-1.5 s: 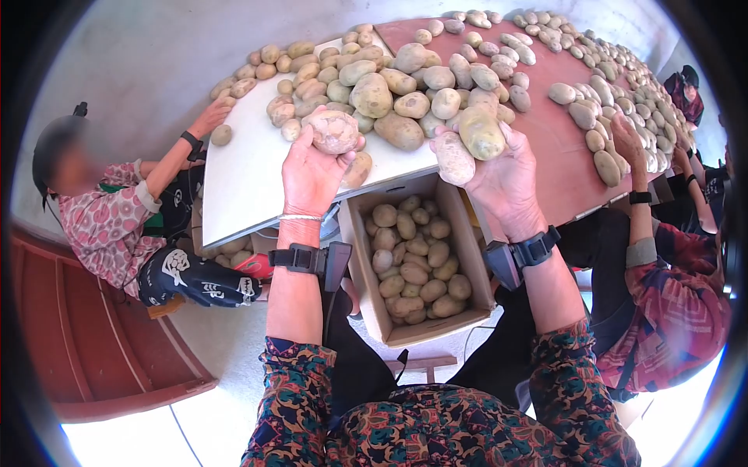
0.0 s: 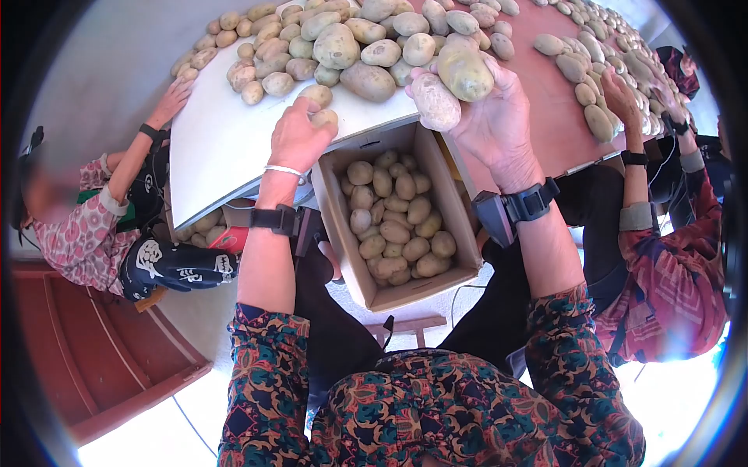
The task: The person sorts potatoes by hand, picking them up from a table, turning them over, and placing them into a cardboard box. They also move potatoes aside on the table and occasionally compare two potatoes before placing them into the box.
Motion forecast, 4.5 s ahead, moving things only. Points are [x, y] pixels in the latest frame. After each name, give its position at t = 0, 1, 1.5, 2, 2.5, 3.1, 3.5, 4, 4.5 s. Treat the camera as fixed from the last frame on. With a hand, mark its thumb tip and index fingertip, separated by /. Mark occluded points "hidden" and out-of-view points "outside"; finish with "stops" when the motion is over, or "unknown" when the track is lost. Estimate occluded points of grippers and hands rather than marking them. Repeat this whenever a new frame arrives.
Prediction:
round pinkish potato: [314, 99] [313, 95] [312, 94] [347, 154] [380, 251] hidden hidden hidden hidden
pale pink oval potato: [435, 102] [427, 104] [428, 115] [433, 119] [426, 131] [389, 223] hidden hidden hidden
yellow-green potato: [464, 70] [453, 72] [456, 81] [460, 84] [452, 104] [390, 188] [379, 214] [398, 251] hidden
left hand: [327, 125]/[310, 107] [317, 103]/[312, 92] [317, 91]/[305, 81] [341, 126]/[354, 134] [378, 224]/[365, 229] [348, 171]/[341, 172] [338, 166]/[331, 169] [323, 156]/[318, 160] [326, 155]/[324, 152]
right hand: [497, 59]/[442, 47] [486, 57]/[424, 55] [488, 64]/[429, 57] [492, 69]/[435, 61] [505, 64]/[464, 64] [385, 169]/[365, 183] [375, 207]/[370, 218] [409, 255]/[394, 232] [389, 199]/[389, 184]

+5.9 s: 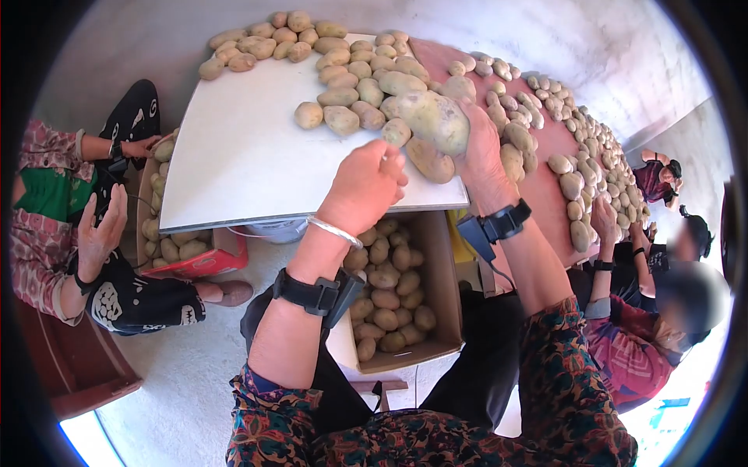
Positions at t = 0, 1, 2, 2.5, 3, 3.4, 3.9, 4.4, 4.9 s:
large long speckled potato: [435, 120] [435, 185] [418, 297] stops
elongated greenish potato: [402, 84] [402, 84] [402, 84] [402, 84] [399, 79] [407, 99] [363, 154] [353, 156] [357, 159]
left hand: [404, 162]/[398, 166] [436, 172]/[429, 163] [335, 131]/[334, 126] [315, 136]/[314, 125] [309, 137]/[305, 125] [299, 138]/[298, 126] [356, 129]/[359, 137] [344, 132]/[347, 137] [348, 133]/[350, 137]
right hand: [466, 102]/[442, 101] [459, 220]/[467, 172] [456, 176]/[462, 169] [414, 88]/[420, 79] [401, 90]/[415, 75] [419, 85]/[404, 99] [401, 97]/[394, 114] [402, 64]/[415, 55] [409, 64]/[407, 65]

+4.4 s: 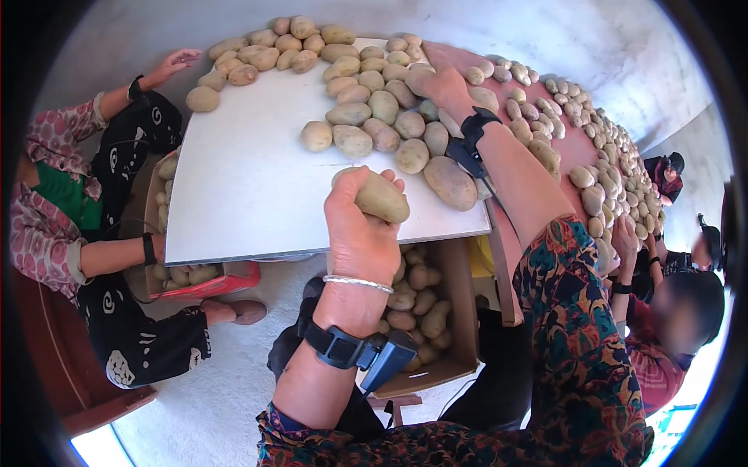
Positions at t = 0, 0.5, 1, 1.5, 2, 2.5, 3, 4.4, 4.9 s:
elongated greenish potato: [373, 194] [377, 197] [407, 209] [418, 319] hidden hidden hidden hidden hidden
large round tan potato: [422, 79] [420, 90] [460, 212] [463, 296] [450, 271] hidden hidden hidden hidden
pale yellow oval potato: [352, 140] [352, 140] [352, 140] [352, 140] [352, 140] [352, 140] [352, 140] [344, 161] [362, 179]
left hand: [363, 168]/[365, 170] [367, 170]/[368, 170] [422, 190]/[415, 177] [444, 331]/[422, 304] [412, 227]/[396, 211] [398, 253]/[393, 239] [408, 261]/[400, 244] [416, 258]/[408, 245] [401, 261]/[399, 247]
right hand: [418, 77]/[431, 66] [430, 81]/[426, 81] [469, 214]/[449, 196] [464, 312]/[459, 281] [447, 273]/[451, 265] [457, 225]/[455, 226] [397, 104]/[401, 101] [362, 180]/[347, 149] [378, 210]/[357, 175]

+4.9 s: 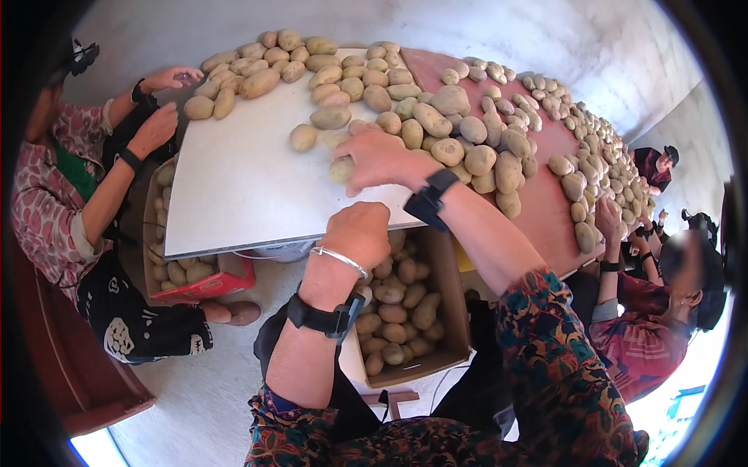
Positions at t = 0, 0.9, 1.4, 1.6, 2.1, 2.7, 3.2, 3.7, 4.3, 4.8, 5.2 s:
pear-shaped tan potato: [361, 130] [463, 191] [473, 215] [470, 216] [465, 217] [487, 222] [481, 221] [477, 220] [488, 226] [475, 219] [471, 232]
pale yellow oval potato: [344, 169] [506, 222] [517, 234] [515, 239] [503, 233] [506, 221] [515, 218] [509, 227] [500, 228] [506, 222] [502, 233]
left hand: [379, 237]/[377, 226] [461, 168]/[473, 180] [469, 182]/[478, 195] [471, 178]/[474, 193] [462, 191]/[482, 201] [509, 239]/[493, 201] [494, 210]/[492, 201] [484, 202]/[486, 194] [494, 203]/[502, 199] [485, 202]/[484, 193] [478, 201]/[482, 207]
right hand: [357, 194]/[338, 164] [512, 250]/[498, 205] [545, 249]/[516, 204] [539, 258]/[519, 209] [539, 226]/[508, 214] [538, 232]/[521, 199] [547, 230]/[521, 203] [537, 238]/[505, 209] [535, 212]/[501, 221] [508, 249]/[517, 194] [520, 229]/[497, 212]

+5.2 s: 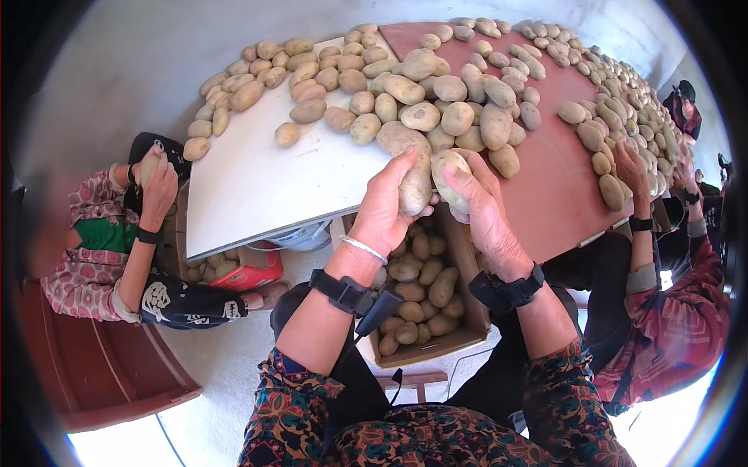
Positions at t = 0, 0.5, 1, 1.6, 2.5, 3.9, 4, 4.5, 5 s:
pear-shaped tan potato: [414, 182] [390, 178] [341, 175] [322, 166] [322, 166] [322, 166] hidden hidden hidden
pale yellow oval potato: [453, 179] [450, 175] [405, 183] [349, 197] [306, 188] [254, 163] [232, 173] [174, 252] [169, 258]
plump brown potato: [418, 64] [418, 64] [418, 64] [418, 64] [418, 64] [282, 94] [254, 112] [191, 219] [185, 230]
left hand: [408, 148]/[426, 155] [373, 156]/[396, 155] [336, 156]/[332, 147] [320, 183]/[346, 175] [280, 186]/[300, 172] [232, 175]/[244, 147] [209, 190]/[217, 159] [164, 267]/[160, 242] [162, 280]/[158, 248]
right hand: [449, 165]/[443, 157] [470, 145]/[438, 160] [419, 158]/[390, 159] [362, 202]/[364, 167] [380, 143]/[387, 137] [258, 86]/[256, 84] [229, 110]/[228, 105] [182, 230]/[177, 198] [176, 248]/[172, 208]

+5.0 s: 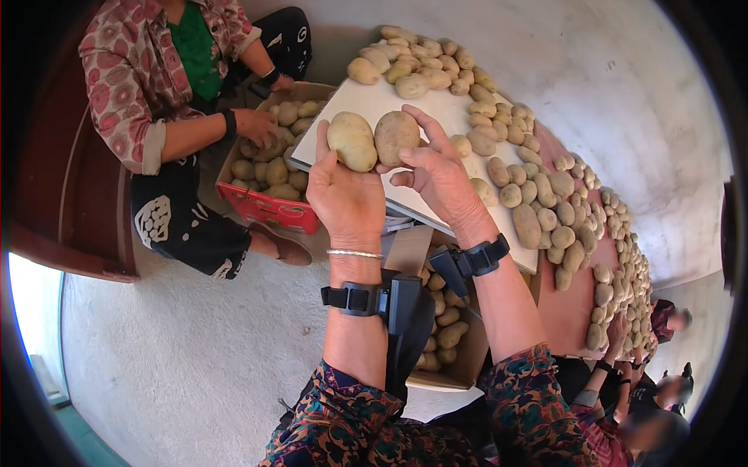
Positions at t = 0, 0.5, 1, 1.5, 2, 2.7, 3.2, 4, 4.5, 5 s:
pale yellow oval potato: [352, 141] [343, 135] [348, 134] [350, 138] [356, 139] [359, 134] [320, 129] [330, 129] [345, 123] [353, 136]
plump brown potato: [396, 139] [383, 133] [382, 134] [383, 139] [389, 141] [414, 137] [412, 146] [416, 139] [420, 136] [401, 132]
left hand: [330, 152]/[330, 117] [318, 133]/[333, 112] [325, 139]/[348, 112] [330, 142]/[353, 119] [333, 142]/[356, 116] [339, 140]/[351, 111] [335, 135]/[303, 113] [327, 132]/[316, 109] [358, 124]/[323, 103] [312, 131]/[331, 108]
right hand: [407, 151]/[403, 110] [389, 160]/[391, 109] [379, 153]/[384, 106] [396, 147]/[387, 113] [401, 152]/[391, 114] [439, 131]/[414, 104] [433, 140]/[411, 112] [436, 131]/[416, 108] [440, 128]/[418, 106] [423, 125]/[409, 103]

